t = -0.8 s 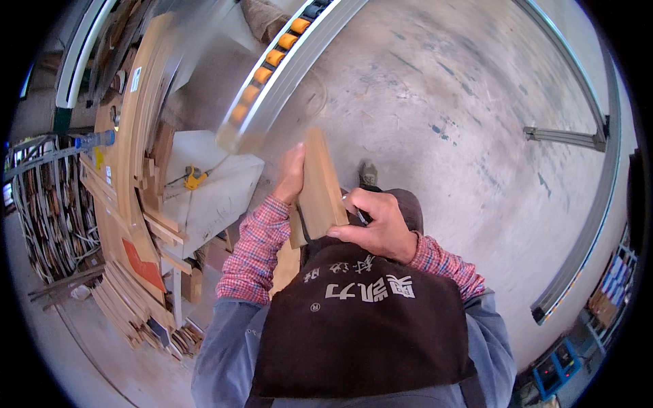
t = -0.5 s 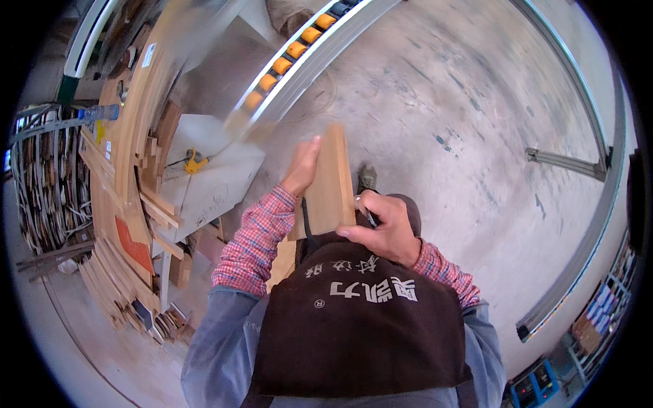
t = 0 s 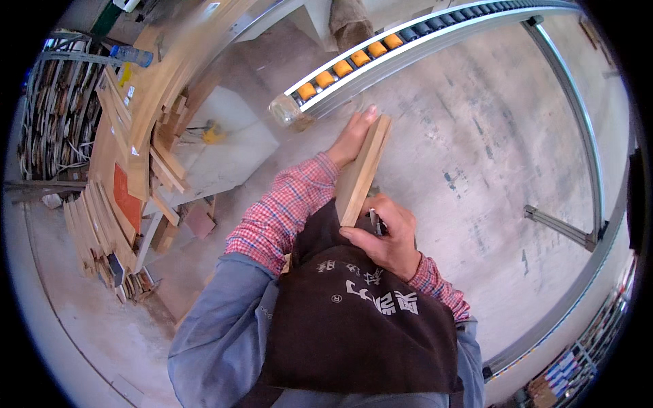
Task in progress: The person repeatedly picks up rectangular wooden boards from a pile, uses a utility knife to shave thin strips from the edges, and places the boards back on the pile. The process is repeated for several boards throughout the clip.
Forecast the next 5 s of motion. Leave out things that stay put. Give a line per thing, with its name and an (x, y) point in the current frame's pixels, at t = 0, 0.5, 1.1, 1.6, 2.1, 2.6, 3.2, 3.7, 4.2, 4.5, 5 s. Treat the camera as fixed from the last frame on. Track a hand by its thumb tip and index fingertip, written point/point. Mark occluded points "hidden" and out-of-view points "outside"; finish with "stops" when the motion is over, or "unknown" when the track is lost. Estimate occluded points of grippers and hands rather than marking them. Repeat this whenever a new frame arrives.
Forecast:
wide rectangular wooden board: (357, 175) (366, 178) (378, 181) (380, 178) (370, 198) (369, 196) (332, 219) (135, 259) (69, 252) (80, 176) (84, 107)
utility knife: (374, 220) (388, 218) (420, 202) (439, 195) (434, 229) (436, 221) (437, 247) (338, 239) (122, 209) (93, 158) (83, 116)
left hand: (367, 108)/(379, 137) (379, 107)/(391, 135) (391, 109)/(389, 138) (399, 120)/(386, 137) (406, 155)/(376, 162) (405, 153)/(376, 163) (359, 136)/(347, 162) (124, 176)/(151, 217) (47, 203)/(54, 219) (63, 145)/(77, 139) (103, 128)/(104, 135)
right hand: (342, 231)/(360, 212) (354, 226)/(371, 210) (391, 202)/(401, 200) (419, 189)/(421, 199) (421, 232)/(425, 241) (425, 223)/(422, 236) (438, 229)/(422, 232) (324, 224)/(314, 226) (119, 229)/(124, 220) (91, 174)/(94, 169) (83, 121)/(89, 112)

